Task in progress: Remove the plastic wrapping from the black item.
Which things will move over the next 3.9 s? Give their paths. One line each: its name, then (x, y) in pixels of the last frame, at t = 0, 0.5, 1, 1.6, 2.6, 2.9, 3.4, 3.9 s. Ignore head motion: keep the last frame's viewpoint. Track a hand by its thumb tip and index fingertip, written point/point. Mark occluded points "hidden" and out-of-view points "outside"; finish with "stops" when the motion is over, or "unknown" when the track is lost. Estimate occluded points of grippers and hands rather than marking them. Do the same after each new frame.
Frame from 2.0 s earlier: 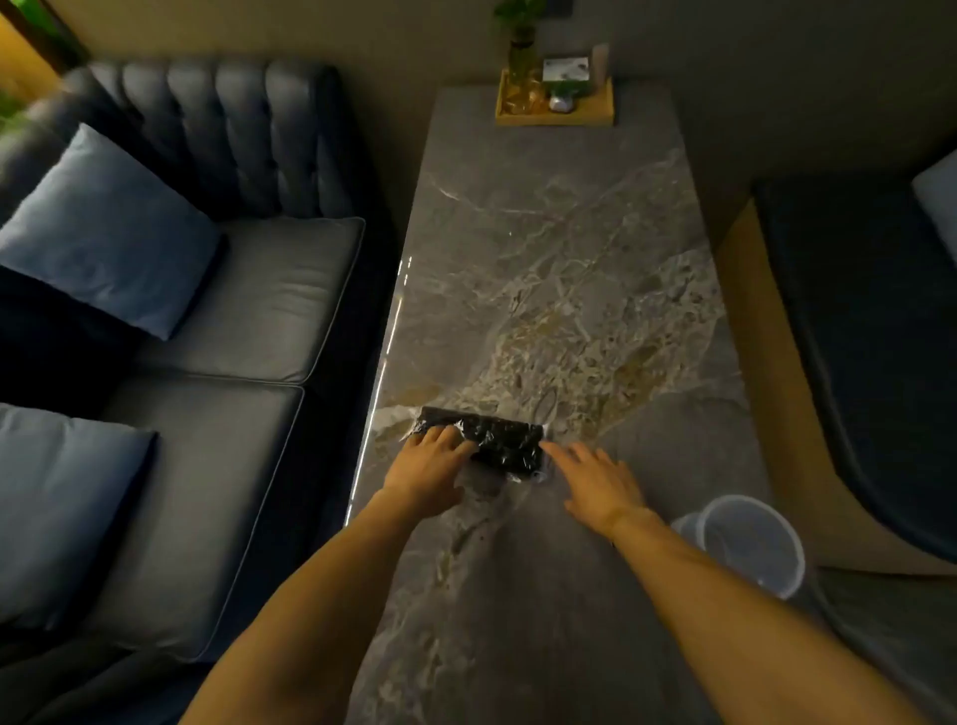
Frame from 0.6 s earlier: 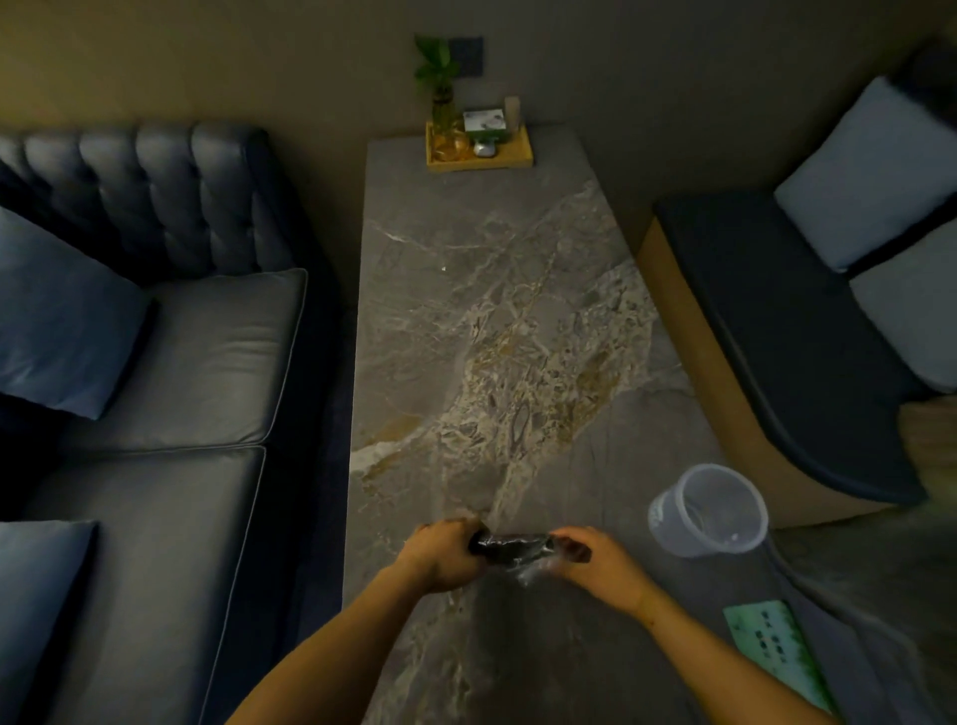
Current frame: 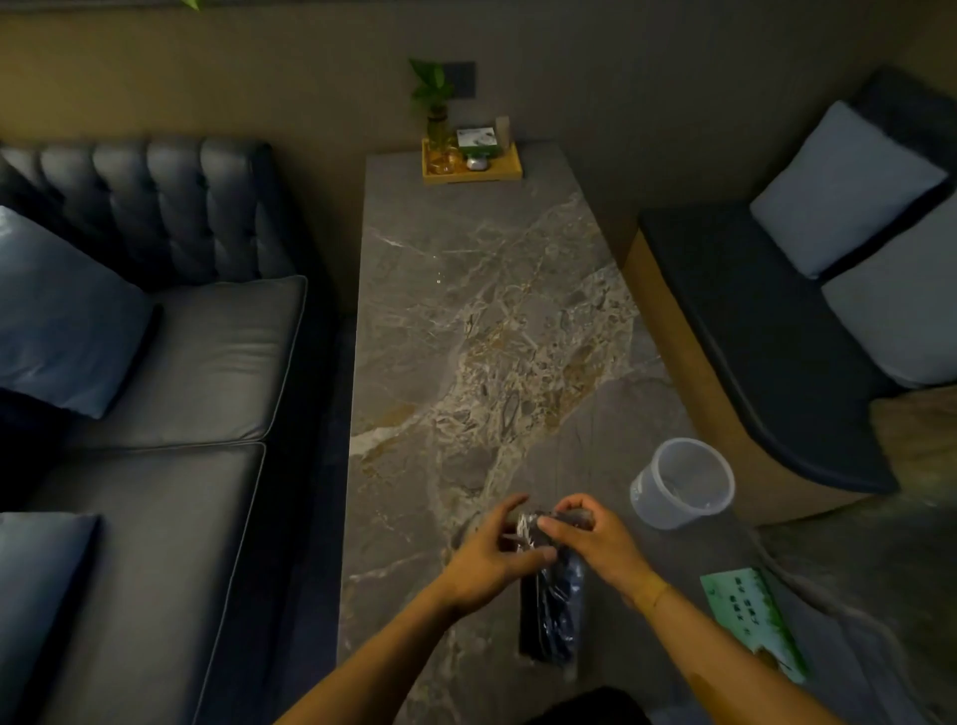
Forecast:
bundle of black straws: (550, 598) (592, 612) (616, 627) (616, 628) (610, 624) (600, 593) (602, 510) (616, 494)
clear plastic wrapping: (550, 590) (592, 604) (615, 611) (610, 601) (604, 596) (609, 578) (620, 519) (631, 529)
left hand: (550, 556)/(533, 502) (573, 565)/(569, 507) (587, 548)/(589, 537) (569, 503)/(580, 515) (591, 535)/(583, 530) (561, 512)/(565, 509) (566, 471)/(570, 467) (632, 491)/(599, 463)
right hand: (541, 525)/(552, 516) (591, 569)/(582, 536) (612, 609)/(583, 539) (589, 557)/(584, 548) (586, 542)/(590, 499) (633, 490)/(622, 491) (662, 482)/(652, 476) (630, 486)/(629, 483)

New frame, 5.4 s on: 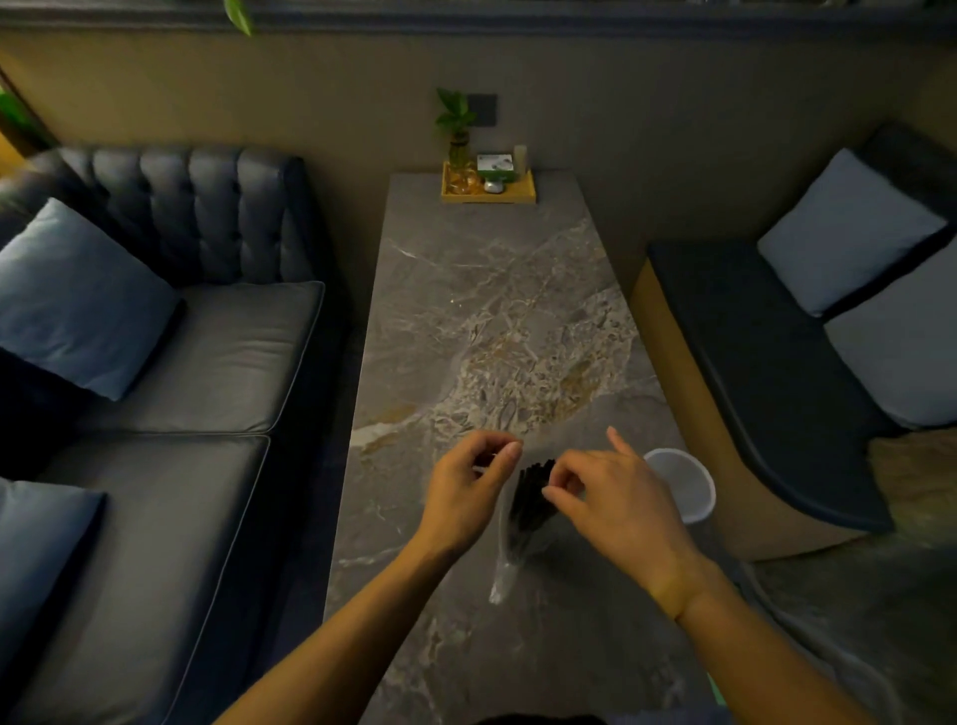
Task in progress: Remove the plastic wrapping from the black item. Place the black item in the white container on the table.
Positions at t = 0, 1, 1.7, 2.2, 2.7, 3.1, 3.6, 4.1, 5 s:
bundle of black straws: (532, 498) (535, 487) (532, 460) (550, 446) (563, 434) (619, 445) (677, 467) stops
clear plastic wrapping: (517, 526) (554, 479) (612, 463) (637, 444) (658, 433) (685, 420) (707, 398) (732, 379) (603, 372)
left hand: (513, 445)/(519, 443) (444, 503)/(451, 499) (488, 445)/(494, 437) (533, 399)/(546, 393) (582, 369)/(592, 363) (633, 347)/(647, 346) (685, 315)/(695, 310) (733, 284)/(742, 278) (481, 299)/(485, 294)
right hand: (544, 483)/(557, 487) (677, 424)/(668, 409) (714, 447)/(703, 431) (719, 455)/(711, 439) (729, 461)/(719, 444) (740, 465)/(730, 448) (746, 464)/(736, 447) (746, 467)/(737, 452) (719, 400)/(722, 410)

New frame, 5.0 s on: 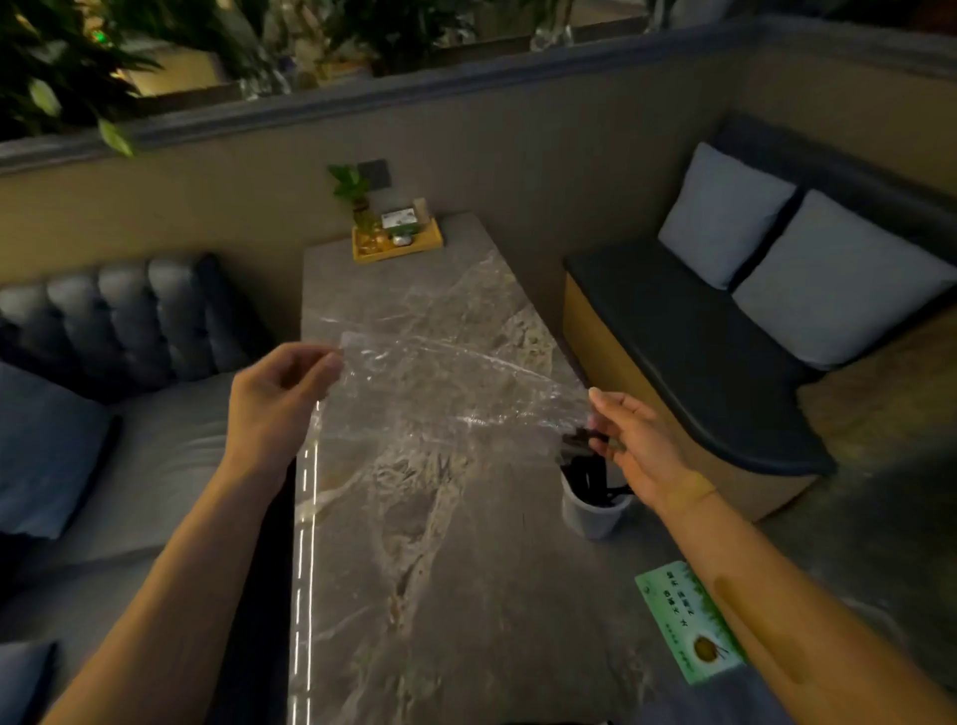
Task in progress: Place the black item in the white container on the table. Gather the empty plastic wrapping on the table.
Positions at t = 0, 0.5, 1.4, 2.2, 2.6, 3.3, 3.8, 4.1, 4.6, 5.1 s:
bundle of black straws: (588, 471) (588, 471) (588, 471) (588, 471) (588, 471) (594, 469) (604, 466) (607, 464) (596, 471) (585, 472)
clear plastic wrapping: (456, 398) (386, 544) (413, 692) (420, 665) stops
left hand: (339, 358)/(343, 352) (279, 577)/(285, 583) (311, 684)/(303, 677) (475, 588)/(472, 550) (596, 523)/(560, 424) (637, 478)/(590, 424) (640, 455)/(616, 416) (630, 445)/(624, 432) (618, 455)/(607, 438) (605, 460)/(593, 438)
right hand: (589, 394)/(594, 403) (475, 490)/(486, 468) (496, 622)/(512, 573) (636, 573)/(636, 548) (619, 520)/(627, 441) (593, 496)/(588, 439) (590, 472)/(582, 451) (604, 474)/(598, 428) (592, 482)/(586, 448) (587, 489)/(585, 454)

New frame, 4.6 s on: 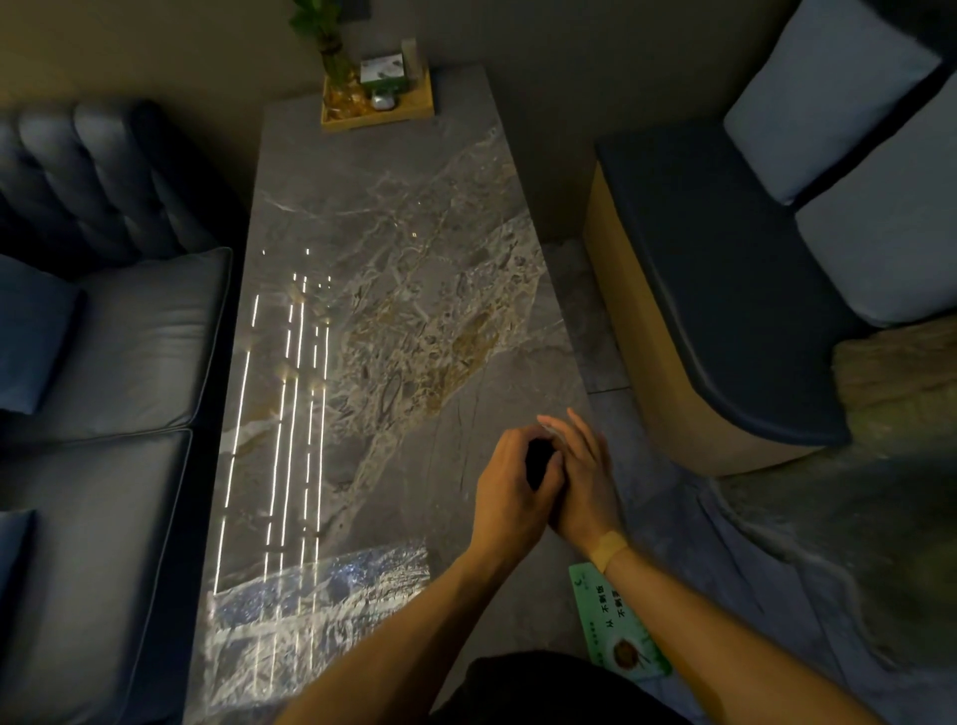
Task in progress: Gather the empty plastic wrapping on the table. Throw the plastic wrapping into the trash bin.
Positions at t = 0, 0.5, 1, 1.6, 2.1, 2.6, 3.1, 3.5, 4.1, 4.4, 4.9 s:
bundle of black straws: (538, 462) (527, 459) (511, 456) stops
clear plastic wrapping: (314, 622) (314, 622) (314, 622) (314, 622) (314, 622) (314, 622) (314, 622) (317, 663) outside outside outside
left hand: (561, 458)/(553, 435) (546, 459)/(537, 429) (537, 482)/(491, 399) (466, 560)/(437, 493) (310, 625)/(312, 580) (234, 625)/(237, 560) (240, 621)/(243, 589) (233, 637)/(221, 628) (411, 679)/(410, 665) outside outside
right hand: (533, 472)/(536, 429) (526, 478)/(534, 433) (511, 488)/(521, 414) (535, 521)/(568, 432) (538, 601)/(544, 573) (394, 588)/(413, 519) (400, 619)/(413, 569) (409, 603)/(415, 598) (534, 688)/(536, 687) outside outside

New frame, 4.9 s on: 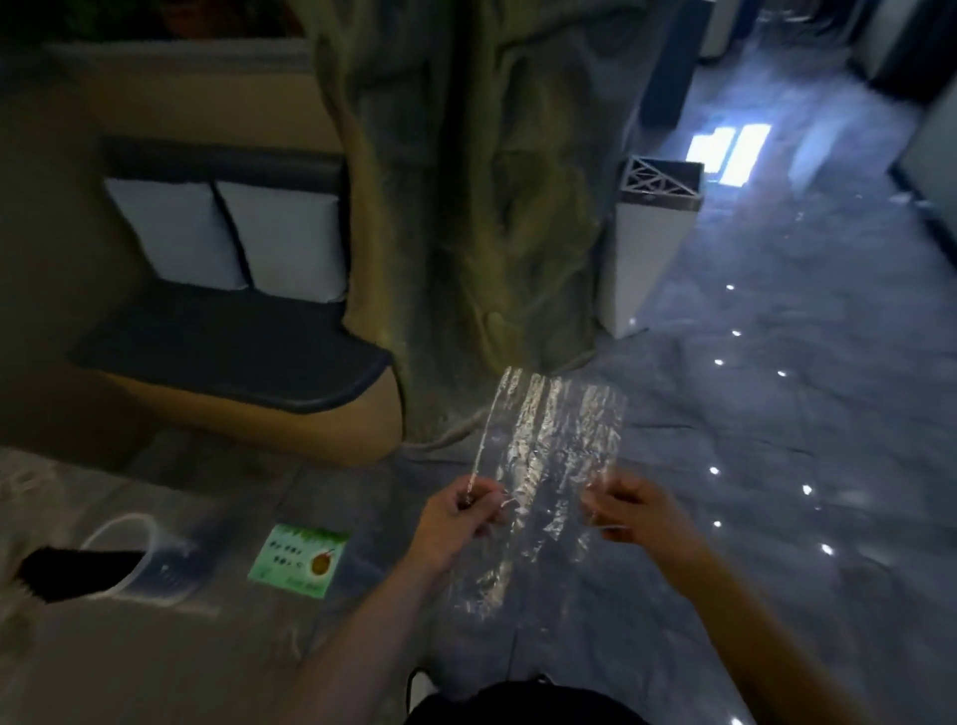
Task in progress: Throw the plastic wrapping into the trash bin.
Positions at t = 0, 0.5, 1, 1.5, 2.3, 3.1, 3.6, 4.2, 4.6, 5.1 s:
clear plastic wrapping: (538, 493) (608, 439) (600, 349) (638, 301) (770, 242) (767, 178) (794, 157) (819, 118) (769, 102) (706, 103)
left hand: (501, 499)/(502, 497) (558, 436)/(558, 435) (554, 344)/(554, 341) (595, 297)/(595, 292) (727, 237)/(729, 231) (736, 169)/(735, 168) (770, 142)/(769, 142) (789, 114)/(786, 114) (741, 105)/(742, 101) (693, 116)/(694, 112)
right hand: (587, 497)/(588, 497) (656, 451)/(656, 449) (637, 357)/(636, 354) (678, 311)/(678, 309) (816, 249)/(813, 250) (809, 169)/(808, 170) (838, 145)/(837, 144) (854, 106)/(853, 105) (792, 90)/(794, 86) (724, 89)/(725, 86)

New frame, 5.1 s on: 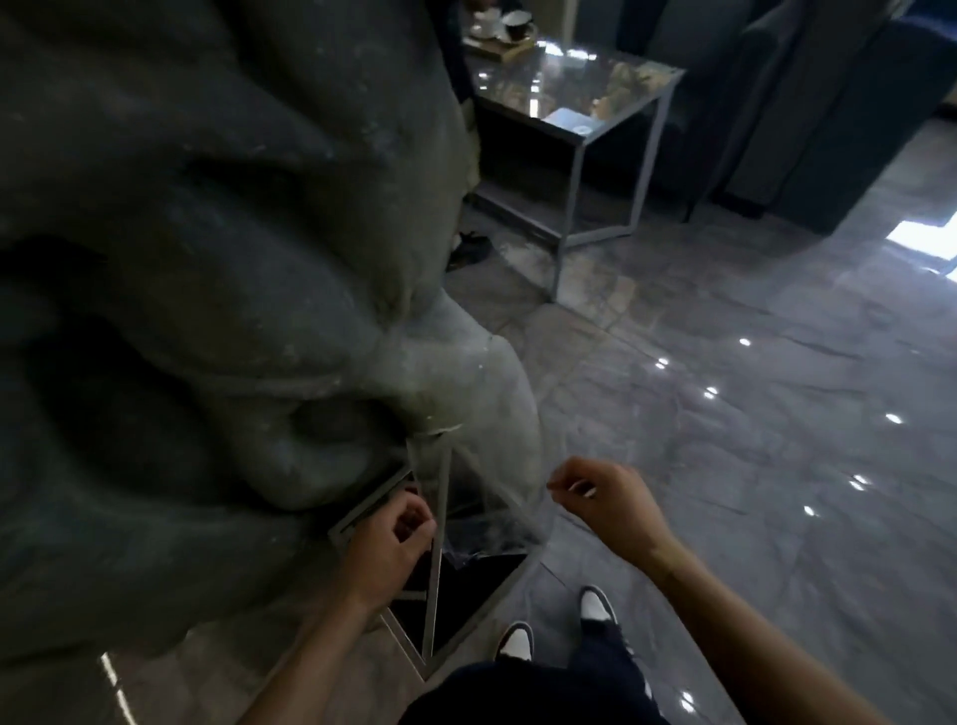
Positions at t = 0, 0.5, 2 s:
clear plastic wrapping: (478, 511) (504, 556) (518, 603)
left hand: (434, 527)/(430, 525) (462, 594)/(460, 600) (471, 637)/(454, 606)
right hand: (555, 491)/(551, 489) (542, 511)/(531, 507) (536, 552)/(513, 536)

